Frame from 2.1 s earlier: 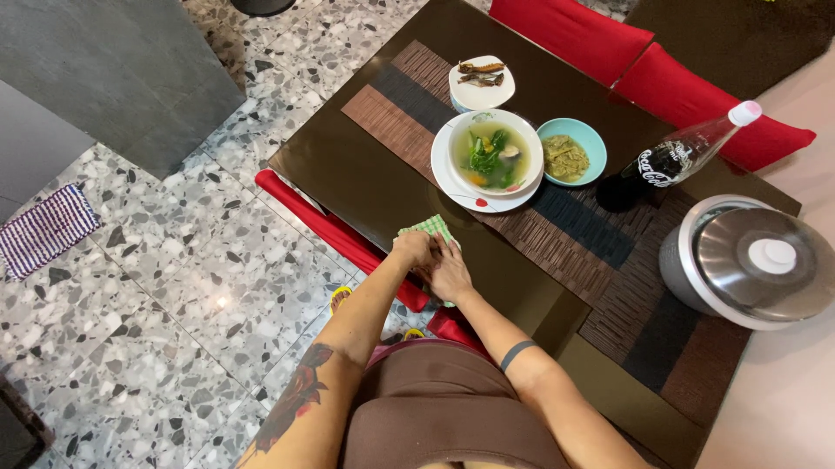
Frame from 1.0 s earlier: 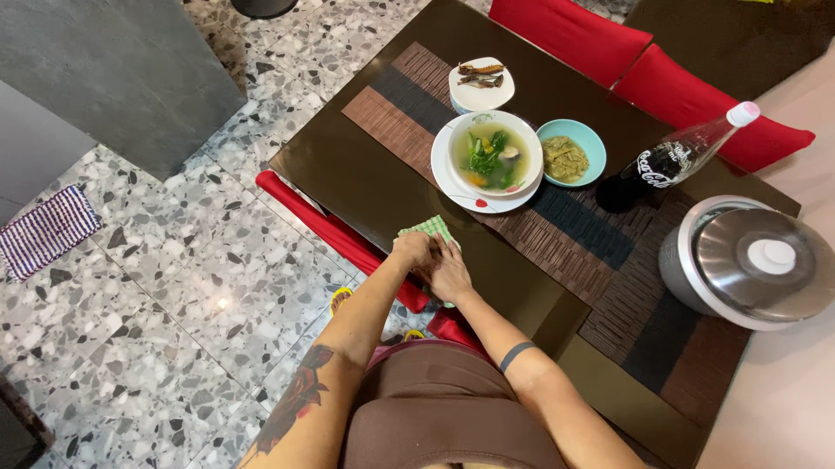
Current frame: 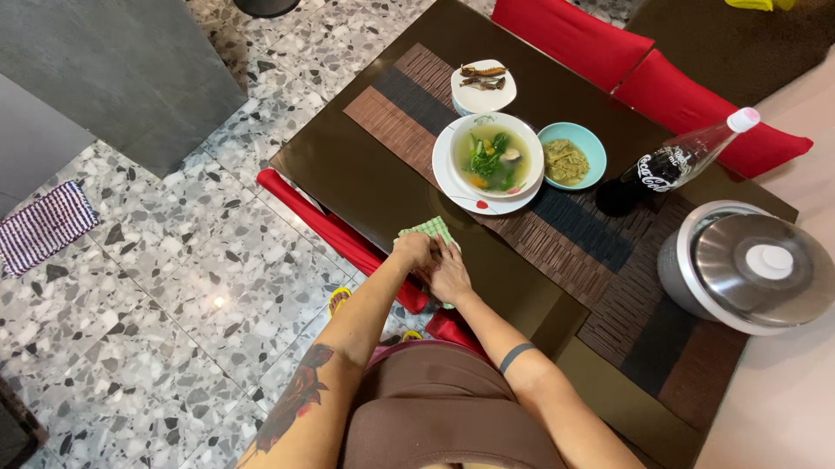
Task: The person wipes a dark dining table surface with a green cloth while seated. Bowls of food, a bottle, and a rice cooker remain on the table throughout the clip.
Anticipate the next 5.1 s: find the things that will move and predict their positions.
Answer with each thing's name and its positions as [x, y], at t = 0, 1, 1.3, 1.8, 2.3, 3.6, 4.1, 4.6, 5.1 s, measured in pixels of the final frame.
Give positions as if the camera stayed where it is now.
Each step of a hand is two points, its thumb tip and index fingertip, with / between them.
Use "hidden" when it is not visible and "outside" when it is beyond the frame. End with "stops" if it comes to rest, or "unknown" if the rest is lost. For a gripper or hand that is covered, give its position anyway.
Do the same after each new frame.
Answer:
green checkered cloth: [431, 233] [434, 238] [435, 241] [440, 260] [451, 274] [382, 205] [345, 153] [340, 138] [370, 197]
left hand: [439, 267]/[439, 249] [446, 252]/[434, 252] [447, 257]/[435, 256] [455, 285]/[456, 282] [455, 255]/[451, 232] [387, 216]/[378, 207] [345, 162]/[342, 154] [341, 150]/[338, 143] [373, 206]/[367, 199]
right hand: [420, 274]/[419, 255] [427, 270]/[422, 256] [423, 277]/[423, 268] [440, 303]/[434, 292] [451, 247]/[461, 225] [398, 236]/[389, 213] [362, 180]/[353, 152] [354, 172]/[346, 142] [388, 228]/[382, 195]

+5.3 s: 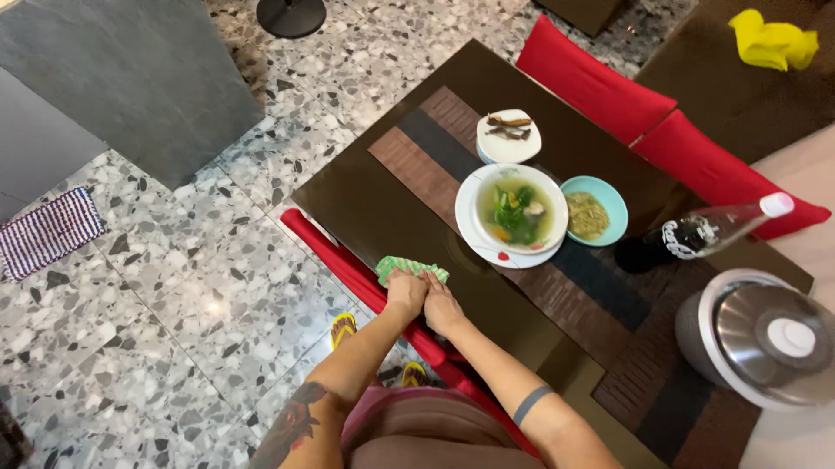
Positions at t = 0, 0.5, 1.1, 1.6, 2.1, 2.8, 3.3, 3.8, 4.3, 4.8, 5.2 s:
green checkered cloth: [411, 271] [409, 267] [395, 241] [376, 192] [375, 188] [389, 248] [400, 263] [400, 267] [404, 273] stops
left hand: [418, 281]/[420, 270] [409, 272]/[400, 263] [395, 249]/[386, 241] [378, 200]/[376, 195] [379, 192]/[368, 191] [399, 247]/[388, 248] [412, 258]/[399, 265] [411, 262]/[402, 274] [410, 273]/[407, 281] [416, 269]/[408, 281] [418, 270]/[409, 280]
right hand: [430, 309]/[426, 280] [425, 296]/[420, 266] [414, 265]/[406, 236] [395, 216]/[390, 187] [393, 214]/[386, 182] [410, 276]/[401, 245] [418, 296]/[414, 261] [417, 300]/[415, 269] [420, 310]/[418, 272] [421, 316]/[422, 275] [423, 317]/[421, 275]

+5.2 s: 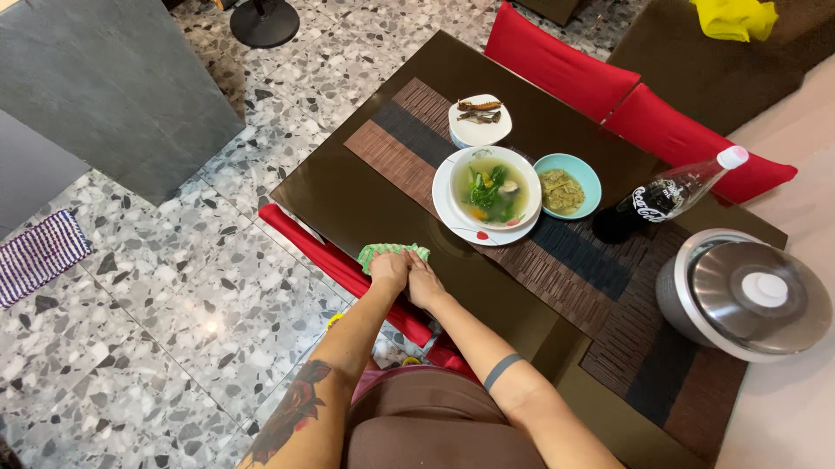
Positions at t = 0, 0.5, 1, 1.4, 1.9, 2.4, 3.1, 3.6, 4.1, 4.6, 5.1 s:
green checkered cloth: [393, 255] [393, 255] [394, 254] [393, 254] [393, 255] [393, 254] [393, 253] [393, 253] [418, 261] [474, 328] [494, 295]
left hand: [404, 250]/[397, 262] [404, 250]/[398, 262] [403, 250]/[397, 262] [400, 251]/[398, 261] [398, 254]/[396, 263] [404, 249]/[397, 262] [405, 248]/[400, 263] [404, 251]/[398, 263] [409, 271]/[399, 270] [385, 251]/[378, 248] [382, 262]/[377, 255]
right hand: [412, 293]/[406, 253] [411, 294]/[407, 253] [411, 296]/[405, 253] [413, 297]/[406, 260] [410, 299]/[406, 259] [412, 297]/[404, 262] [412, 297]/[405, 264] [413, 295]/[406, 262] [416, 301]/[415, 275] [490, 340]/[475, 334] [513, 308]/[529, 285]

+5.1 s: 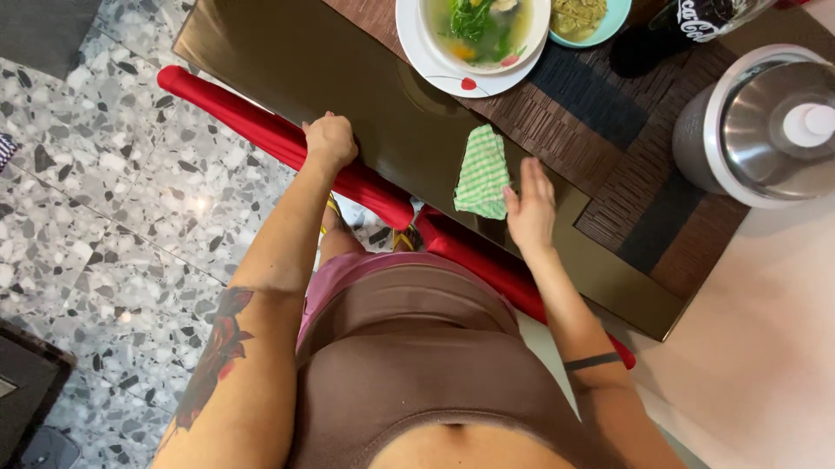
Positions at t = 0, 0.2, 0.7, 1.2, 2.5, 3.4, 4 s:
green checkered cloth: [483, 175] [477, 170] [369, 103] [240, 39] [348, 111] [581, 232] [509, 192]
left hand: [345, 141]/[339, 131] [346, 140]/[333, 130] [285, 78]/[286, 68] [209, 62]/[202, 44] [278, 121]/[296, 98] [305, 118]/[298, 96] [336, 135]/[316, 106]
right hand: [505, 188]/[525, 158] [464, 173]/[477, 143] [338, 106]/[362, 71] [206, 55]/[209, 11] [316, 122]/[333, 85] [561, 226]/[588, 206] [481, 186]/[515, 163]

